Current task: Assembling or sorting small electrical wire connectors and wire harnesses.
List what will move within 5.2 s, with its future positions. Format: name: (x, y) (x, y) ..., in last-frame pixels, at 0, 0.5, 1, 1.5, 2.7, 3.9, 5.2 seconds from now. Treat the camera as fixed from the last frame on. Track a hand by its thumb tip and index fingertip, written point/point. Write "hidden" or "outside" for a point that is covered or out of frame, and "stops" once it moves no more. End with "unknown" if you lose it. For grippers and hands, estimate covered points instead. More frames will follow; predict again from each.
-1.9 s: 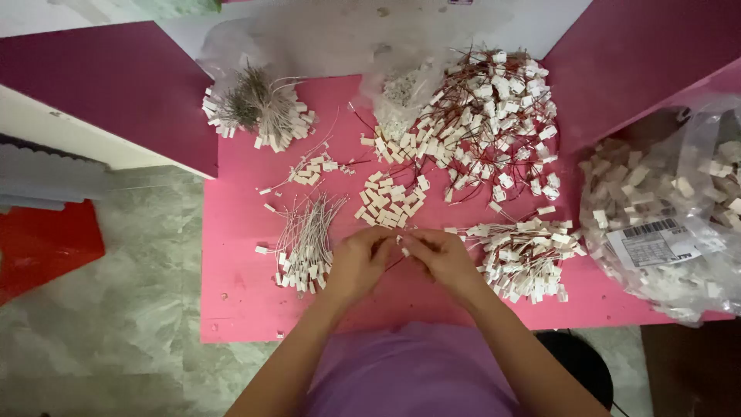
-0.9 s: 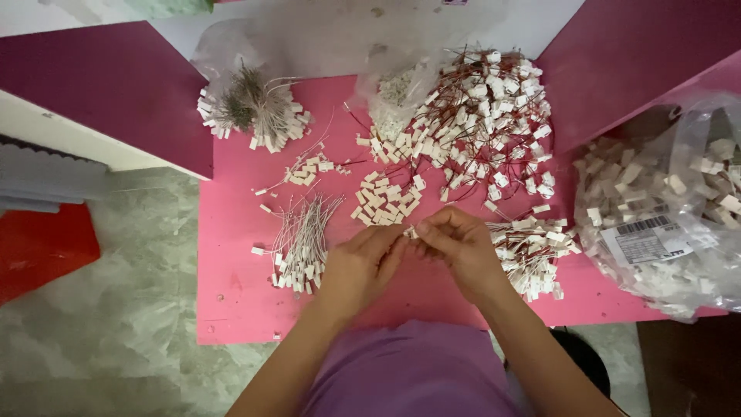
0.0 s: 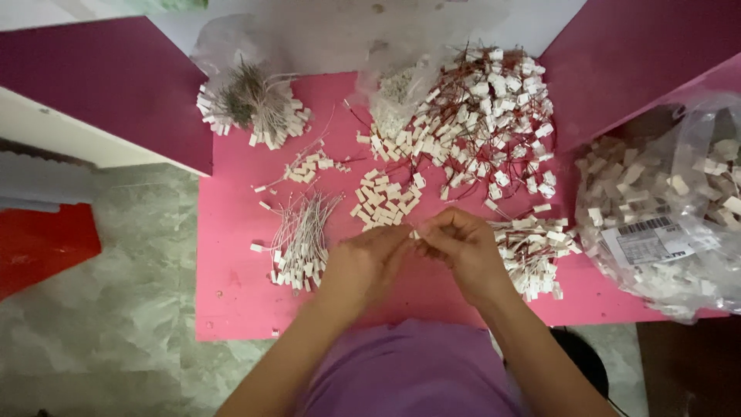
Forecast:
red wire with white connectors: (412, 237) (394, 264) (426, 276) (363, 301) (424, 270) (404, 244) (411, 234)
white wire with white plug: hidden hidden hidden (331, 246) (361, 281) (346, 319) (382, 289)
left hand: (406, 246)/(407, 231) (385, 256)/(392, 246) (269, 251)/(270, 244) (323, 238)/(331, 238) (381, 234)/(389, 237) (393, 249)/(391, 256) (400, 243)/(407, 242)
right hand: (427, 230)/(426, 232) (421, 247)/(418, 254) (438, 228)/(433, 233) (342, 257)/(336, 261) (416, 208)/(406, 205) (421, 204)/(413, 210) (432, 207)/(423, 209)

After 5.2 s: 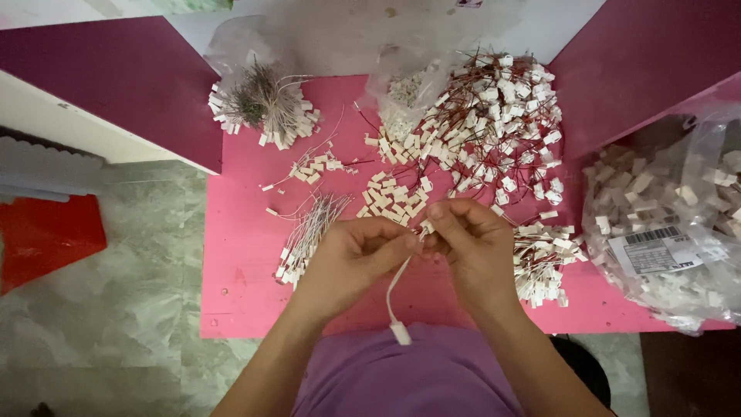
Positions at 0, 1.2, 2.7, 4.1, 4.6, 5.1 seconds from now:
red wire with white connectors: (420, 236) (418, 235) (437, 269) (439, 241) (446, 241) hidden
white wire with white plug: (391, 290) (370, 310) (411, 277) (432, 241) (421, 287) hidden
left hand: (411, 244)/(417, 244) (414, 240)/(408, 241) (369, 249)/(371, 243) (435, 248)/(442, 230) (440, 250)/(446, 230) (435, 272)/(435, 255)
right hand: (442, 210)/(432, 211) (421, 218)/(417, 224) (454, 233)/(450, 252) (452, 224)/(446, 231) (453, 226)/(458, 238) (531, 240)/(529, 253)

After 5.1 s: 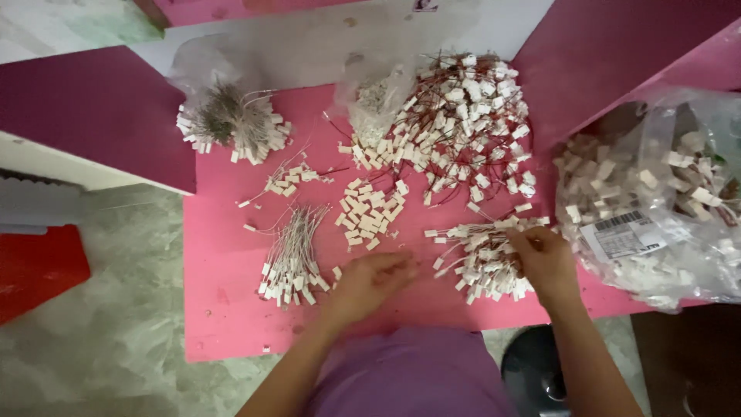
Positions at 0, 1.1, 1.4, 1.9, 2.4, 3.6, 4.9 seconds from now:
red wire with white plug: hidden hidden (497, 170) (435, 199) (401, 228) (399, 235) (396, 239)
left hand: (414, 274)/(414, 257) (388, 256)/(388, 242) (395, 255)/(396, 242) (399, 229)/(403, 226) (393, 216)/(403, 220) (391, 243)/(391, 239) (390, 242)/(390, 246)
right hand: (511, 234)/(511, 246) (496, 156)/(492, 144) (481, 190)/(508, 172) (416, 211)/(426, 188) (405, 240)/(412, 200) (413, 224)/(408, 224) (409, 221)/(403, 221)

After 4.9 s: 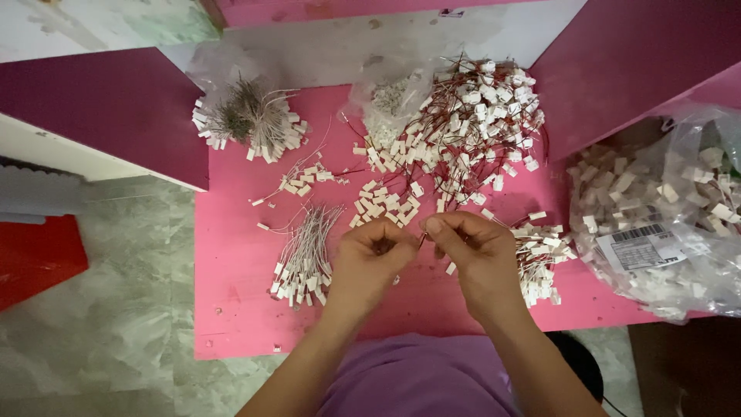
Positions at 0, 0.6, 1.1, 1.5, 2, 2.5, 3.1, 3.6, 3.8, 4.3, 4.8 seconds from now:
red wire with white plug: (419, 243) (368, 245) (385, 244) (398, 244) (412, 258) (412, 260) (406, 263) (405, 263) (406, 263) (403, 263) (404, 255)
small white connector housing: hidden hidden (409, 216) (416, 235) (427, 242) (426, 249) (423, 253) (425, 252) (425, 252) (410, 261) (413, 251)
left hand: (412, 246)/(412, 249) (367, 231)/(367, 242) (373, 251)/(367, 262) (387, 254)/(384, 260) (404, 270)/(394, 274) (401, 274)/(391, 278) (394, 267)/(385, 276) (393, 268)/(382, 278) (395, 270)/(382, 279) (398, 263)/(403, 271) (397, 257)/(397, 261)
right hand: (434, 226)/(426, 226) (430, 213)/(429, 213) (409, 225)/(414, 216) (428, 235)/(415, 224) (440, 244)/(427, 233) (444, 241)/(427, 241) (441, 244)/(421, 245) (441, 245)/(420, 244) (441, 243)/(421, 244) (423, 250)/(406, 251) (428, 246)/(409, 244)

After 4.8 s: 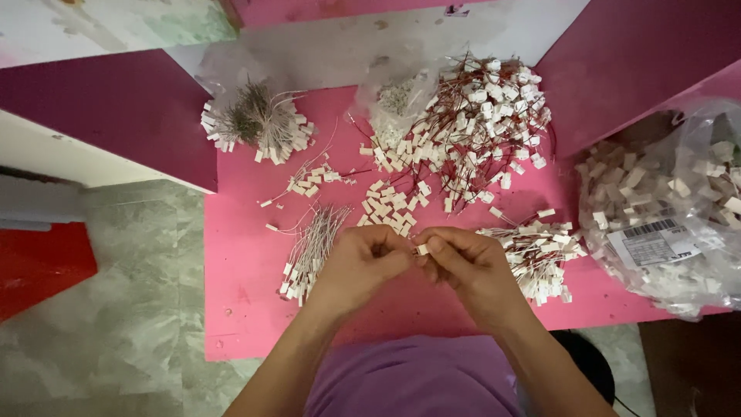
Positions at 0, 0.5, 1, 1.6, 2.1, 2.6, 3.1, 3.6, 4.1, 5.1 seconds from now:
red wire with white plug: (413, 254) (455, 250) (450, 274) (427, 269) (438, 264) (426, 261) (421, 291) (432, 299) (362, 303) (396, 308)
small white connector housing: (423, 250) (481, 247) (474, 262) (453, 260) (455, 260) (454, 250) (440, 283) (442, 279) (369, 283) (397, 288)
white wire with white plug: hidden hidden hidden hidden hidden hidden hidden hidden (342, 271) (363, 241)
left hand: (406, 256)/(407, 261) (388, 244)/(389, 241) (416, 233)/(415, 230) (442, 245)/(444, 240) (447, 255)/(447, 236) (445, 261)/(449, 246) (382, 259)/(383, 253) (355, 293)/(352, 272) (351, 279)/(353, 246) (364, 259)/(374, 258)
right hand: (437, 245)/(418, 244) (488, 236)/(475, 237) (482, 252)/(470, 261) (459, 248)/(450, 254) (461, 249)/(453, 250) (467, 244)/(462, 249) (445, 275)/(441, 279) (442, 259)/(439, 272) (353, 270)/(354, 275) (379, 272)/(376, 276)

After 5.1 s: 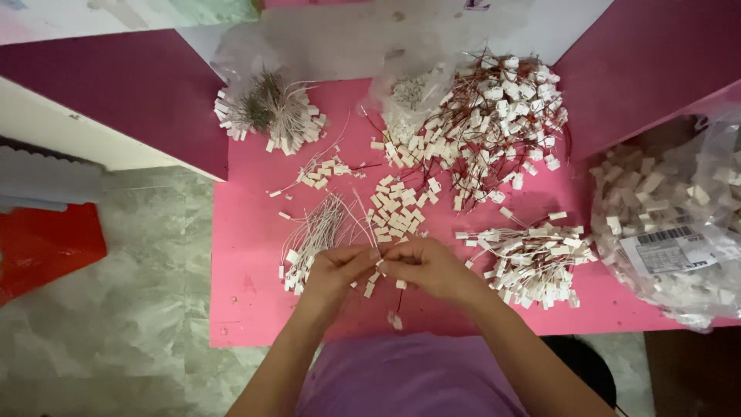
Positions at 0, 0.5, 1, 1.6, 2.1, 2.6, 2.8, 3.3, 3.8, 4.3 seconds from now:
red wire with white plug: (399, 303) (413, 298) (431, 272) (426, 267) (415, 270) (413, 281) (411, 282) (419, 261) stops
small white connector housing: (402, 284) (420, 279) (443, 253) (440, 253) (435, 253) (434, 256) (432, 257) (433, 251) (430, 253) (420, 256)
white wire with white plug: (369, 235) (375, 260) (389, 298) (382, 289) (412, 239) (390, 271) (391, 270) (415, 263) (414, 267) (412, 261)
left hand: (370, 254)/(380, 253) (376, 224)/(385, 225) (411, 257)/(415, 266) (406, 243)/(412, 246) (403, 243)/(408, 244) (404, 247)/(410, 256) (404, 247)/(409, 259) (401, 268)/(402, 278) stops
right hand: (385, 267)/(382, 271) (404, 264)/(395, 261) (433, 227)/(423, 226) (435, 227)/(429, 228) (430, 228)/(424, 229) (429, 232)/(420, 233) (428, 234)/(418, 237) (437, 226)/(427, 244) (432, 229)/(424, 248) (419, 237)/(411, 241)

